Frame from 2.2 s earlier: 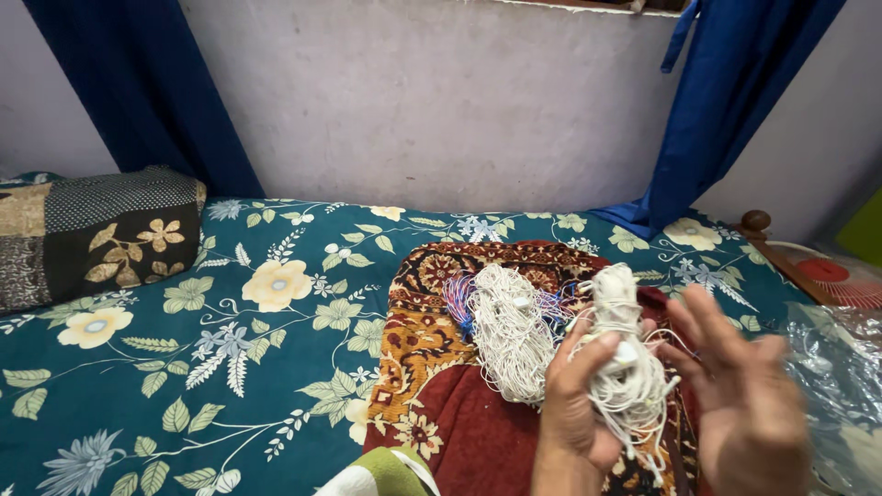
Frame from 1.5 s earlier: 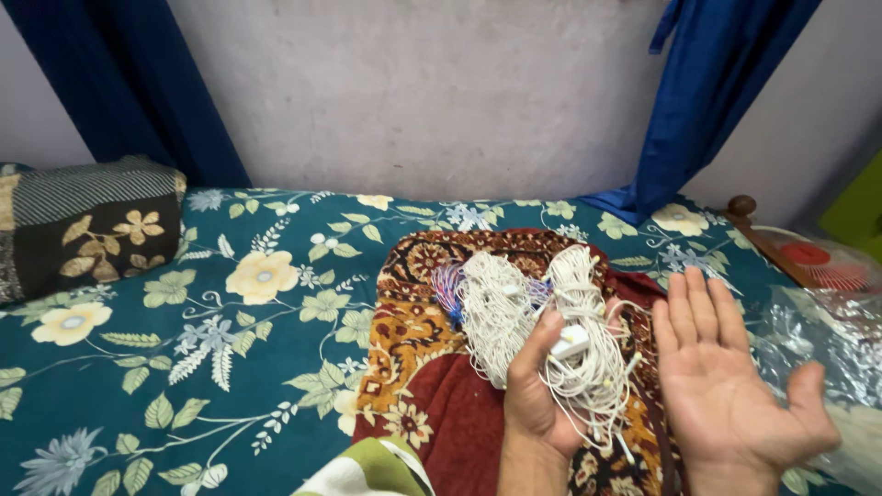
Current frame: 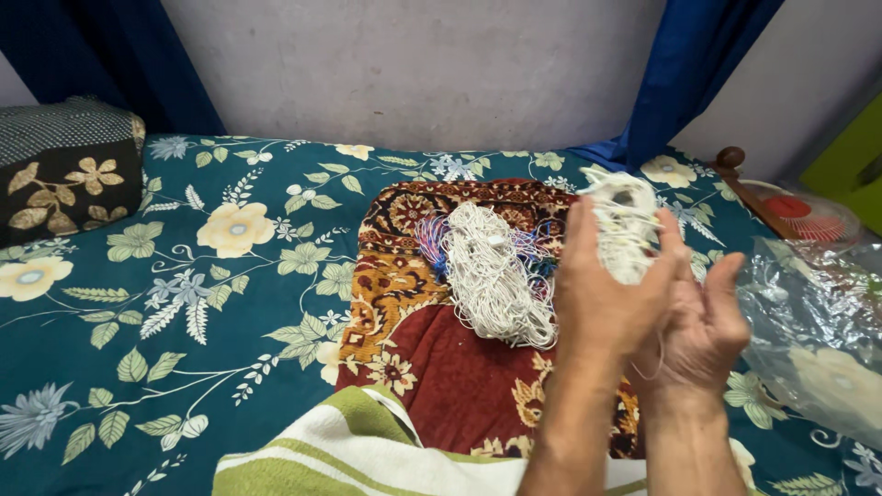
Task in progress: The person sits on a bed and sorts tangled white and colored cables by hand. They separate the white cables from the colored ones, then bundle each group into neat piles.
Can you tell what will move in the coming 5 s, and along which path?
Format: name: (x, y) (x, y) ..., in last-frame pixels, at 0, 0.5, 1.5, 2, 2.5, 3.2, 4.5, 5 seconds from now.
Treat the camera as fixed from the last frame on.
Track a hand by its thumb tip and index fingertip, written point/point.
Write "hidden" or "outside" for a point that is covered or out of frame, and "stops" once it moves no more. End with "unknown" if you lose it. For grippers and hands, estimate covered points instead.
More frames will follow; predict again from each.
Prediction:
small white cable bundle: (624, 231) (691, 279) (697, 249) (694, 254) (648, 258) (629, 274) (618, 281) (632, 248)
left hand: (687, 248)/(595, 197) (457, 241)/(570, 189) (755, 277)/(664, 195) (753, 280)/(655, 200) (532, 230)/(612, 213) (520, 248)/(600, 227) (536, 248)/(605, 231) (531, 218)/(607, 197)
right hand: (749, 261)/(656, 213) (778, 291)/(694, 222) (744, 293)/(668, 235) (734, 287)/(669, 240) (790, 284)/(676, 216) (781, 292)/(666, 225) (754, 288)/(658, 235) (746, 249)/(649, 202)

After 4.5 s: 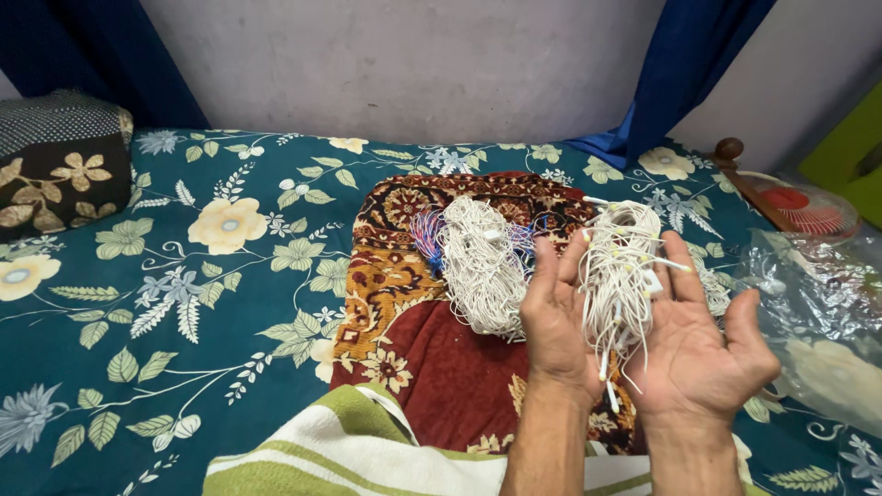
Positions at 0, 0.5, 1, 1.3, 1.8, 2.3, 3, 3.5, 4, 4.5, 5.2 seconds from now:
small white cable bundle: (619, 276) (634, 241) (726, 217) (769, 237) (729, 291) stops
left hand: (535, 242)/(605, 224) (529, 210)/(607, 188) (648, 184)/(709, 172) (728, 205)/(770, 200) (749, 248)/(709, 266) (756, 234)/(725, 239) (777, 221)/(772, 188) (703, 174)/(698, 132) (571, 144)/(554, 87) (586, 208)/(562, 143) (611, 201)/(598, 146)
right hand: (762, 282)/(660, 227) (756, 242)/(651, 193) (783, 207)/(756, 175) (804, 234)/(797, 206) (764, 278)/(760, 267) (755, 254)/(762, 236) (753, 244)/(782, 198) (699, 183)/(709, 139) (564, 147)/(568, 93) (583, 211)/(587, 159) (614, 217)/(620, 158)

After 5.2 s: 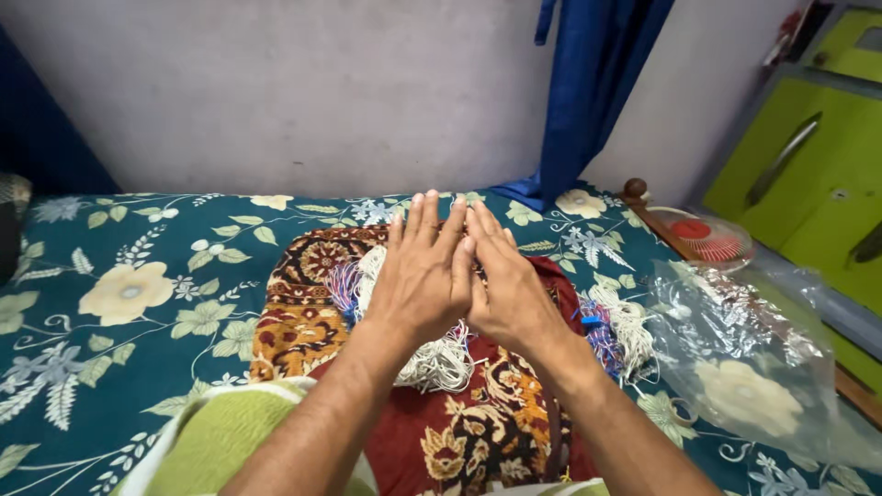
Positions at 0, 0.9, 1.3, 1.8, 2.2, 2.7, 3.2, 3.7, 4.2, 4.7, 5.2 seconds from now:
long white cable bundle with controller box: (438, 361) (438, 361) (438, 361) (438, 361) (438, 361) (392, 274) (407, 290) (438, 268) (459, 288) (423, 265) (476, 213)
left hand: (467, 247)/(457, 202) (401, 248)/(389, 213) (415, 270)/(404, 240) (415, 296)/(408, 271) (418, 303)/(405, 276) (425, 299)/(407, 274) (413, 284)/(396, 269) (428, 270)/(418, 275) (449, 308)/(461, 306) (435, 283)/(444, 287) (458, 256)/(463, 236)
right hand: (473, 260)/(473, 211) (405, 266)/(402, 219) (421, 288)/(417, 249) (413, 319)/(416, 283) (418, 337)/(419, 290) (411, 336)/(424, 297) (423, 315)/(421, 289) (466, 271)/(467, 261) (491, 292)/(485, 282) (484, 267)/(482, 272) (471, 237)/(468, 245)

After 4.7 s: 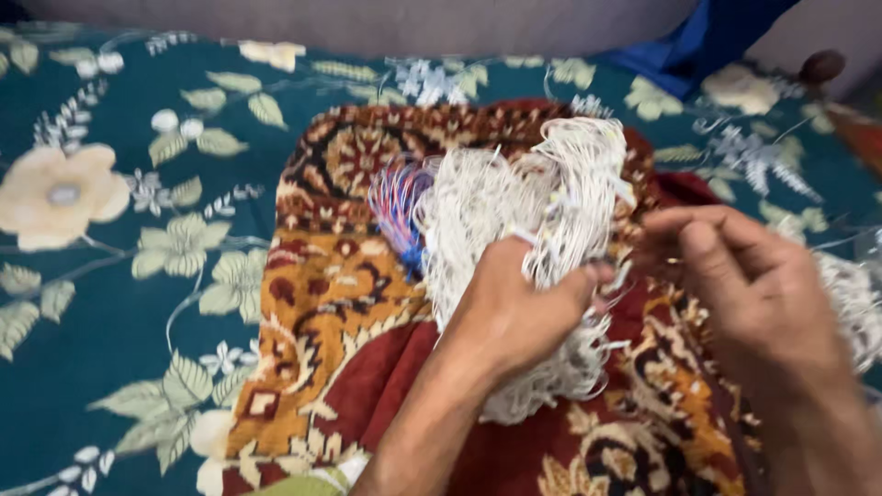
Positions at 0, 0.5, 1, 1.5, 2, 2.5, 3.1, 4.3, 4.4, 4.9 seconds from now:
long white cable bundle with controller box: (568, 227) (754, 183) (673, 115) (610, 94) (614, 165) (603, 166) (611, 193) (568, 331) (564, 325) (570, 334)
left hand: (595, 273)/(599, 274) outside/(805, 216) (848, 238)/(807, 161) (820, 164)/(784, 115) (730, 235)/(735, 210) (768, 225)/(760, 191) (784, 228)/(768, 198) (639, 352)/(632, 359) (630, 349)/(621, 351) (672, 392)/(671, 380)
right hand: (687, 240)/(656, 238) (798, 214)/(723, 215) outside (823, 257)/(779, 255) outside/(823, 168) outside/(794, 211) outside/(828, 282) (720, 431)/(732, 371) (733, 452)/(746, 392) (733, 454)/(697, 431)

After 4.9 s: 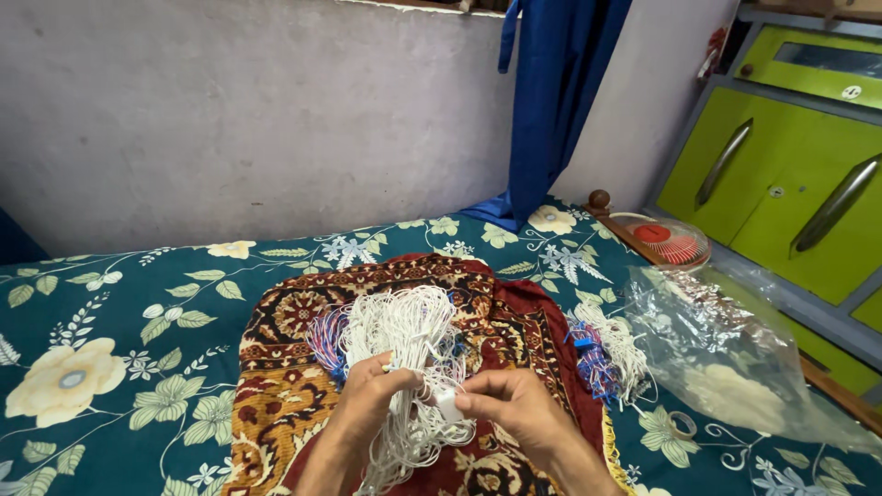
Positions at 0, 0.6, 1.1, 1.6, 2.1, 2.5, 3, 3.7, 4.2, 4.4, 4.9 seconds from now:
long white cable bundle with controller box: (411, 379) (407, 368) (389, 362) (419, 375) (427, 375) (446, 379) (447, 396) (434, 384) (427, 383) (443, 376) (433, 402)
left hand: (417, 376)/(426, 375) (411, 375)/(417, 370) (397, 367)/(397, 348) (424, 378)/(423, 360) (440, 399)/(413, 356) (425, 415)/(423, 360) (422, 420)/(444, 371) (426, 403)/(413, 369) (424, 386)/(404, 357) (433, 399)/(433, 360) (404, 420)/(411, 392)
right hand: (458, 402)/(453, 401) (524, 383)/(538, 407) (560, 387)/(570, 409) (468, 372)/(458, 368) (441, 383)/(447, 380) (468, 352)/(467, 347) (446, 364)/(453, 356) (482, 353)/(474, 364) (445, 411)/(446, 402) (451, 403)/(444, 403) (537, 348)/(524, 350)

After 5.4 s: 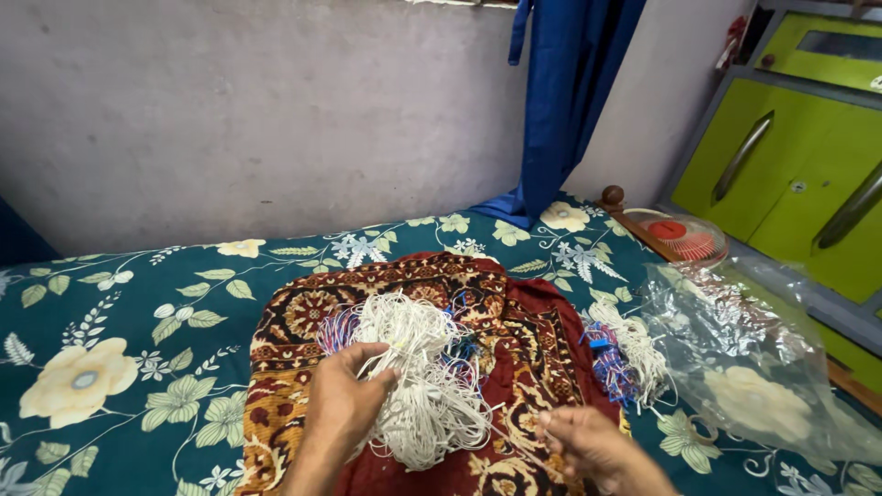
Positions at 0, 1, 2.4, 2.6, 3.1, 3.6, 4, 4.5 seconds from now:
long white cable bundle with controller box: (407, 365) (431, 390) (419, 377) (420, 373) (416, 396) (433, 392) (437, 385) (450, 309)
left hand: (395, 375)/(382, 350) (424, 395)/(424, 372) (401, 372)/(391, 356) (403, 376)/(394, 361) (416, 402)/(395, 370) (430, 399)/(427, 367) (444, 426)/(418, 352) (448, 338)/(429, 307)
right hand: (541, 420)/(547, 439) (448, 396)/(455, 386) (466, 400)/(457, 386) (440, 402)/(434, 382) (493, 395)/(485, 391) (490, 396)/(487, 315) (451, 401)/(428, 362) (463, 318)/(465, 313)

